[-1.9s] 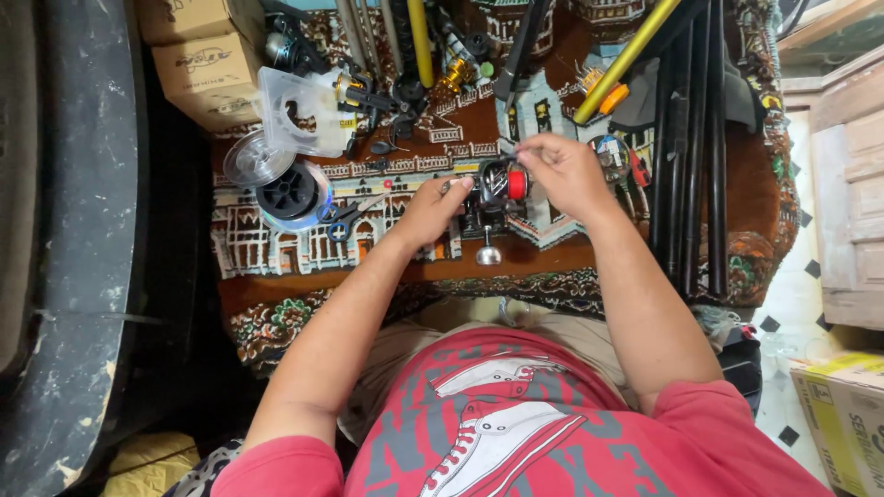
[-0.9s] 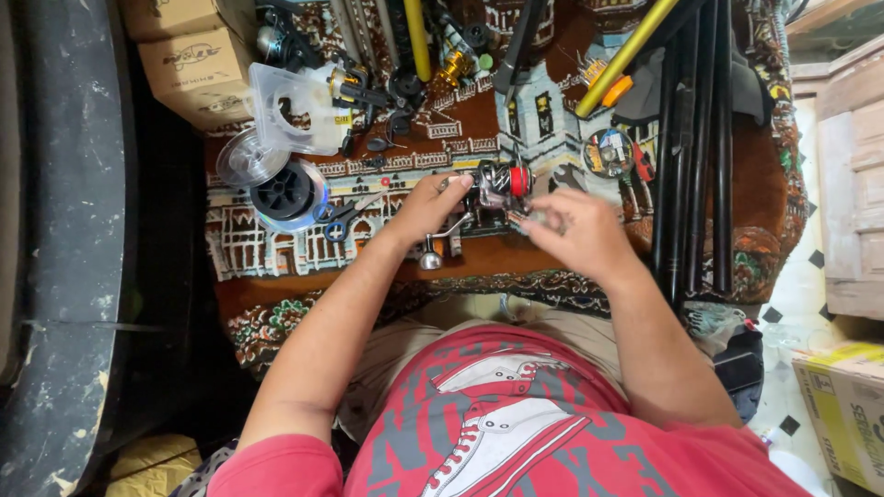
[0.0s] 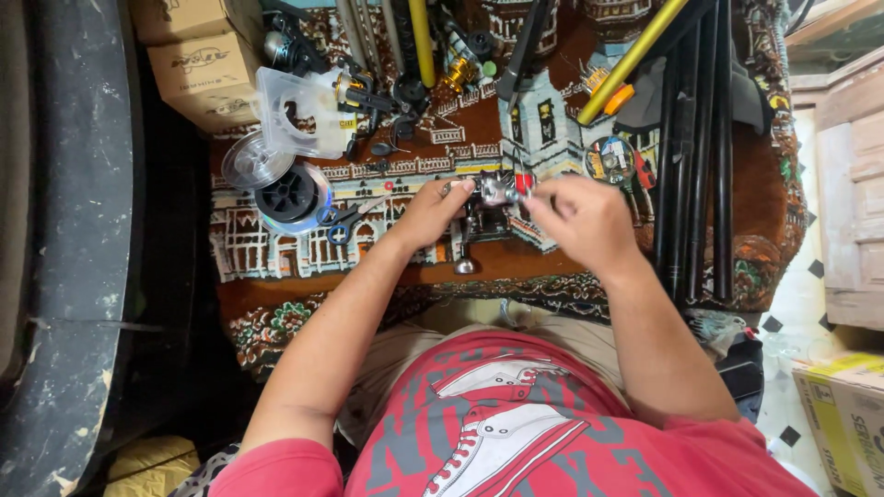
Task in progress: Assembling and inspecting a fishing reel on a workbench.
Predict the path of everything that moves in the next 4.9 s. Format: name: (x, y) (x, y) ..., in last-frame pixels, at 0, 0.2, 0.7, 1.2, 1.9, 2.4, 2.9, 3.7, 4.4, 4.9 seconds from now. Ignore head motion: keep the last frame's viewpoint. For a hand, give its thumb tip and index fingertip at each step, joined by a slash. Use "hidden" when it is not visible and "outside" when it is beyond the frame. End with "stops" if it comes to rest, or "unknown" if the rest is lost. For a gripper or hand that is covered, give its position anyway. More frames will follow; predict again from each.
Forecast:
right hand: (533, 195)/(532, 197) (528, 154)/(524, 153) (535, 181)/(538, 181) (529, 226)/(537, 218) (519, 217)/(538, 224) (528, 153)/(523, 143) (538, 195)/(545, 140) (530, 161)/(526, 149) (534, 167)/(533, 152) (532, 230)/(530, 213)

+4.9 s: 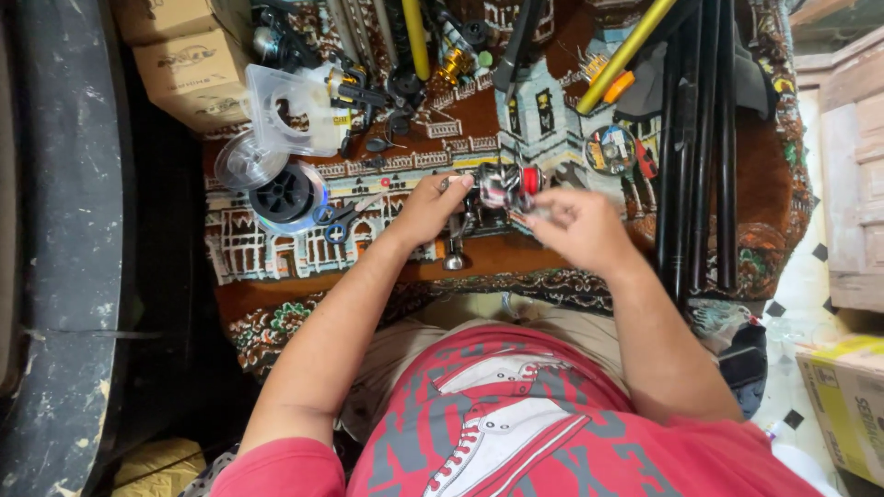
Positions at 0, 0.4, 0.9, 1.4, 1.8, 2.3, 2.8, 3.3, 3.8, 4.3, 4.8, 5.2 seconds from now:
right hand: (533, 224)/(530, 207) (547, 188)/(521, 167) (531, 153)/(526, 144) (538, 199)/(538, 193) (532, 189)/(521, 187) (536, 146)/(527, 143) (534, 185)/(538, 185) (524, 231)/(529, 213) (534, 198)/(539, 198) (533, 155)/(522, 145) (534, 171)/(538, 154) (530, 212)/(538, 224)

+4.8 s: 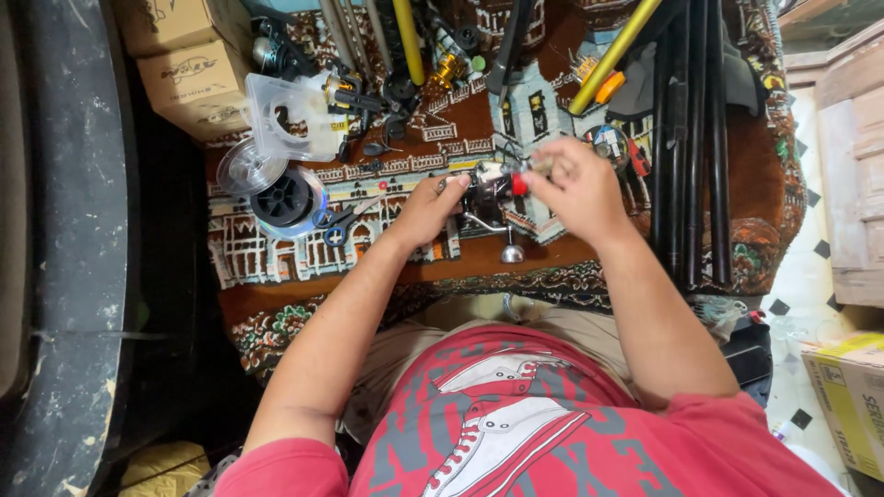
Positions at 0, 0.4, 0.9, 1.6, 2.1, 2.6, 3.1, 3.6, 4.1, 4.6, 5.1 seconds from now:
right hand: (527, 171)/(530, 155) (525, 212)/(533, 224) (519, 149)/(516, 144) (524, 154)/(519, 149) (533, 200)/(533, 198) (527, 197)/(519, 187) (526, 233)/(528, 229) (518, 178)/(513, 171) (528, 161)/(520, 142) (530, 215)/(527, 214) (529, 211)/(531, 218)

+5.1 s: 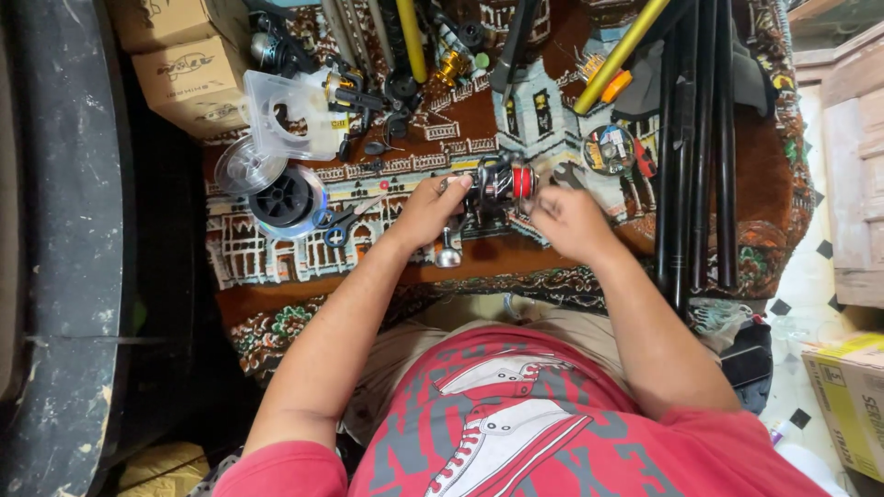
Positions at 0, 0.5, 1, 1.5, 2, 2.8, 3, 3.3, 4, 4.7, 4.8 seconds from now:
right hand: (534, 212)/(536, 219) (531, 159)/(520, 153) (534, 169)/(538, 159) (532, 226)/(530, 211) (532, 209)/(532, 213) (533, 238)/(533, 221) (543, 175)/(540, 157) (540, 190)/(535, 175) (526, 170)/(517, 165) (532, 153)/(520, 148) (532, 180)/(521, 170)

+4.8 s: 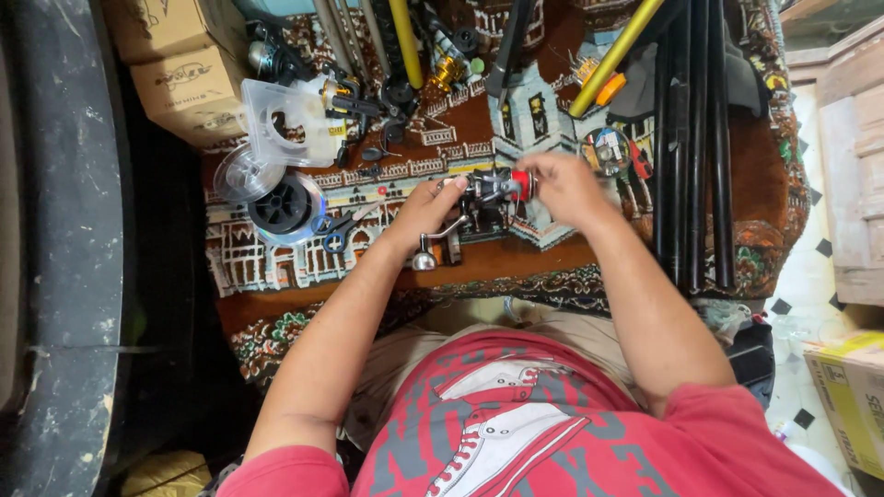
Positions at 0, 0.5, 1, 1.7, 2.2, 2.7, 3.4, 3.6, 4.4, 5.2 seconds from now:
right hand: (528, 183)/(518, 174) (528, 174)/(532, 165) (530, 233)/(529, 219) (537, 205)/(521, 178) (516, 224)/(530, 234) (525, 156)/(514, 150) (518, 233)/(529, 233) (530, 187)/(534, 192) (534, 206)/(537, 203) (533, 186)/(538, 180)

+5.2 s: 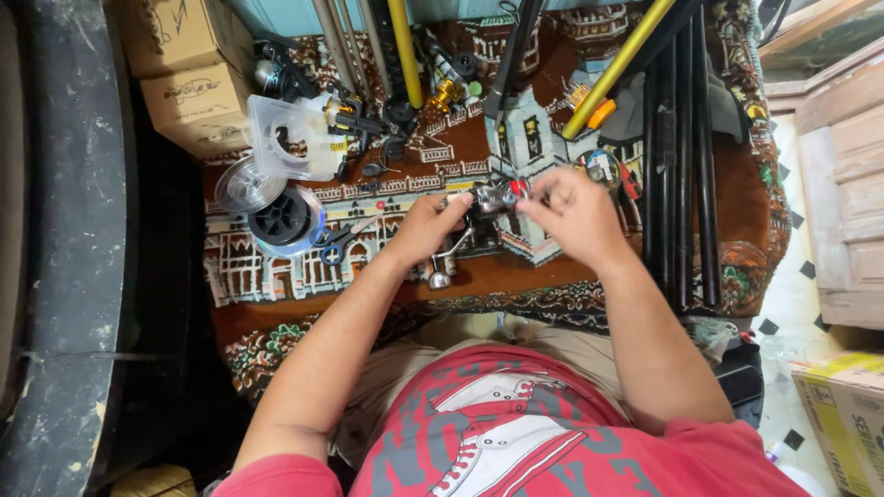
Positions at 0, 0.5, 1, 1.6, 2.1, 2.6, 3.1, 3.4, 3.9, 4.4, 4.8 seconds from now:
right hand: (528, 203)/(533, 197) (527, 220)/(521, 226) (518, 176)/(513, 167) (528, 194)/(533, 191) (526, 243)/(522, 230) (526, 192)/(515, 190) (527, 200)/(532, 198) (523, 202)/(510, 197) (530, 183)/(528, 171) (529, 239)/(530, 244) (521, 177)/(513, 171)

